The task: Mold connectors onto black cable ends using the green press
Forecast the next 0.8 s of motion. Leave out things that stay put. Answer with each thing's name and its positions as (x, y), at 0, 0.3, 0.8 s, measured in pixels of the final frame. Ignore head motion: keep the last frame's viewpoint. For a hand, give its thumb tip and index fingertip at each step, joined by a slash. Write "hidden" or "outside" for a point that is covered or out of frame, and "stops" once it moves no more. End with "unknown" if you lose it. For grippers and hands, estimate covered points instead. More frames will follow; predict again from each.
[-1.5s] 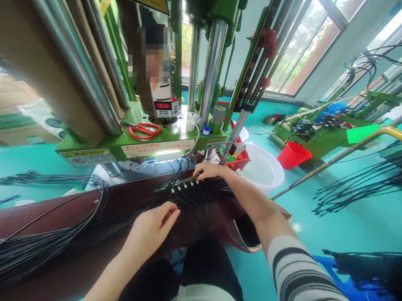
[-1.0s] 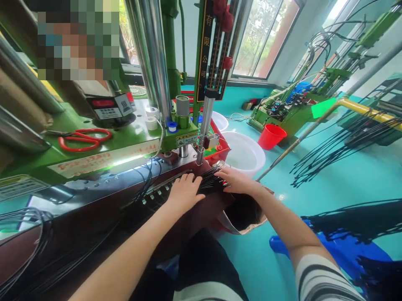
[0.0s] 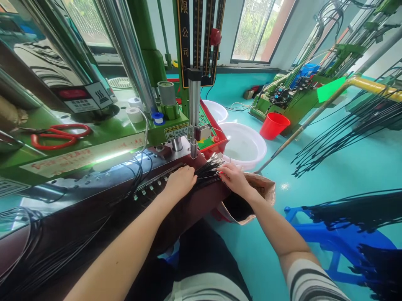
left hand: (196, 176)/(193, 175) (195, 175)/(193, 174) (184, 197)/(187, 188)

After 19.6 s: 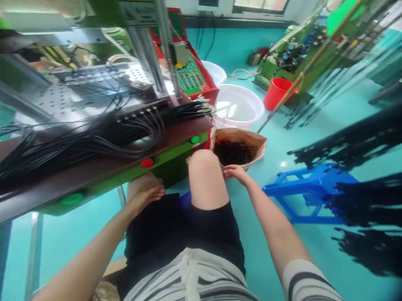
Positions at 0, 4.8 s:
left hand: (161, 186)/(164, 186) (84, 106)/(97, 106)
right hand: (226, 172)/(223, 169) (111, 66)/(100, 61)

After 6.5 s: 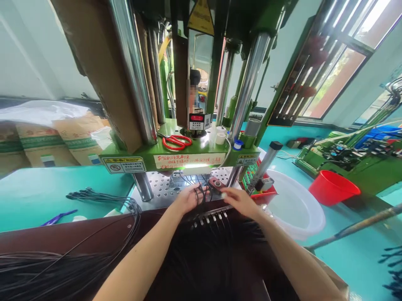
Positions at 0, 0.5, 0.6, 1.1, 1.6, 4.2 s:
metal fixture bar loaded with black cables: (210, 217) (210, 217) (210, 217) (210, 217) (210, 217) (205, 190)
bunch of black cables with molded connectors: (203, 193) (199, 190) (199, 189) (206, 206) (174, 281) hidden
left hand: (201, 185)/(202, 185) (201, 180)/(200, 180) (201, 181)/(201, 179) (214, 198)/(218, 203) (193, 284)/outside (200, 179)/(204, 178)

